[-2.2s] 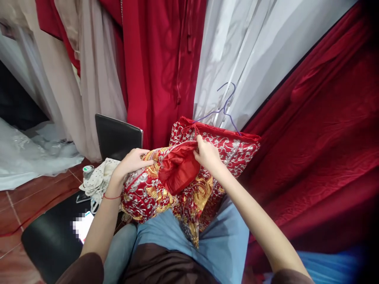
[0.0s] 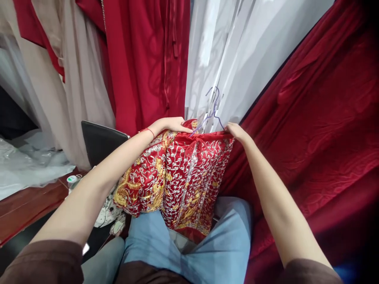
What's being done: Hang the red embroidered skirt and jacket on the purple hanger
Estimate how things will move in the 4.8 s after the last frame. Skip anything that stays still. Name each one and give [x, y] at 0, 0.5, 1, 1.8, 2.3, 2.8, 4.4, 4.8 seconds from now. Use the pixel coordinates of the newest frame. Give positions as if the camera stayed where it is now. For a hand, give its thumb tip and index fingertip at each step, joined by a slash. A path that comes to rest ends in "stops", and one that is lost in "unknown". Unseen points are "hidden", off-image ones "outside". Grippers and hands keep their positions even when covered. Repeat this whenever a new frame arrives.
red and gold embroidered jacket: [145, 175] [148, 176] [147, 179] [141, 166] [146, 143] [147, 153] [170, 150] [174, 150]
left hand: [191, 133]/[180, 133] [198, 127]/[187, 124] [199, 127]/[189, 127] [159, 128]/[154, 133] [155, 117]/[154, 112] [155, 115]/[150, 118] [230, 138]/[224, 140] [234, 135]/[229, 133]
right hand: [224, 126]/[223, 131] [197, 128]/[200, 137] [202, 136]/[204, 141] [210, 125]/[206, 125] [218, 121]/[217, 126] [223, 118]/[224, 129] unknown

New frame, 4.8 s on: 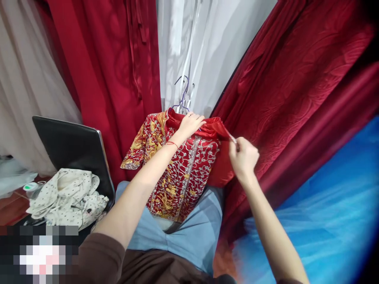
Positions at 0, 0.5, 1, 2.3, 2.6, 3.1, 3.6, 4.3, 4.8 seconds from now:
red and gold embroidered jacket: [151, 140] [152, 139] [153, 142] [178, 153] [174, 154] [170, 150] [171, 146] [172, 147] [173, 150]
left hand: [205, 121]/[201, 120] [207, 138]/[201, 124] [210, 130]/[201, 124] [190, 112]/[192, 107] [178, 135]/[174, 124] [155, 178]/[151, 175] [169, 175]/[168, 177] [163, 188]/[164, 189] [162, 191]/[162, 191]
right hand: [230, 142]/[230, 148] [215, 148]/[210, 153] [222, 140]/[221, 149] [172, 174]/[173, 178] [180, 176]/[181, 178] [172, 181]/[173, 179] [169, 168]/[169, 169] [173, 188]/[174, 192] [173, 191]/[175, 194]

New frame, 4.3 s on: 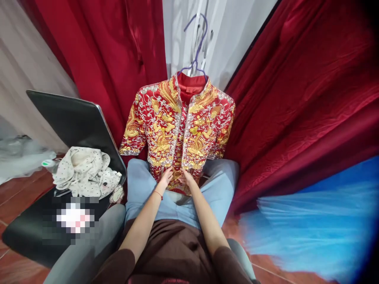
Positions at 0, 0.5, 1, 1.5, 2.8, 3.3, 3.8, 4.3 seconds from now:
left hand: [172, 168]/[173, 168] [171, 171]/[171, 171] [173, 174]/[173, 175] stops
right hand: [182, 167]/[183, 172] [182, 171]/[185, 174] [181, 174]/[186, 181] [180, 173]/[181, 177] [175, 175]/[181, 182] stops

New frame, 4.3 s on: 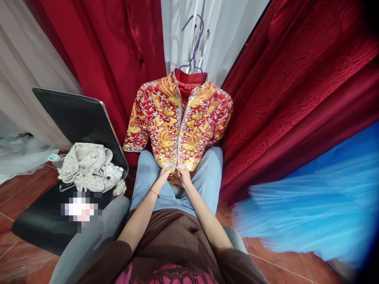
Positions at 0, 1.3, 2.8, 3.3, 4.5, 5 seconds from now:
left hand: [176, 167]/[174, 162] [180, 170]/[179, 169] [176, 167]/[174, 171] [176, 168]/[173, 165] [178, 168]/[175, 164] [176, 169]/[174, 169]
right hand: [177, 167]/[181, 171] [181, 164]/[186, 171] [177, 167]/[182, 172] [178, 165]/[178, 173] [177, 162]/[178, 167] [180, 135]/[181, 138]

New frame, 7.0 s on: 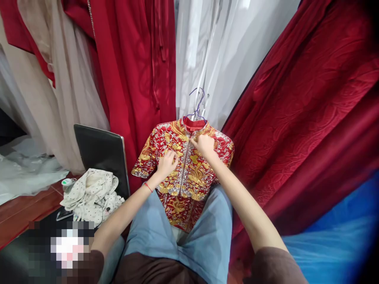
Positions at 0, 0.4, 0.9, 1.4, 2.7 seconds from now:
left hand: [176, 157]/[176, 158] [163, 132]/[159, 125] [157, 140]/[155, 140] [147, 163]/[140, 168] [142, 176]/[137, 176]
right hand: [192, 138]/[198, 141] [216, 141]/[223, 135] [223, 151]/[226, 148] [232, 187]/[238, 184] [229, 197]/[234, 197]

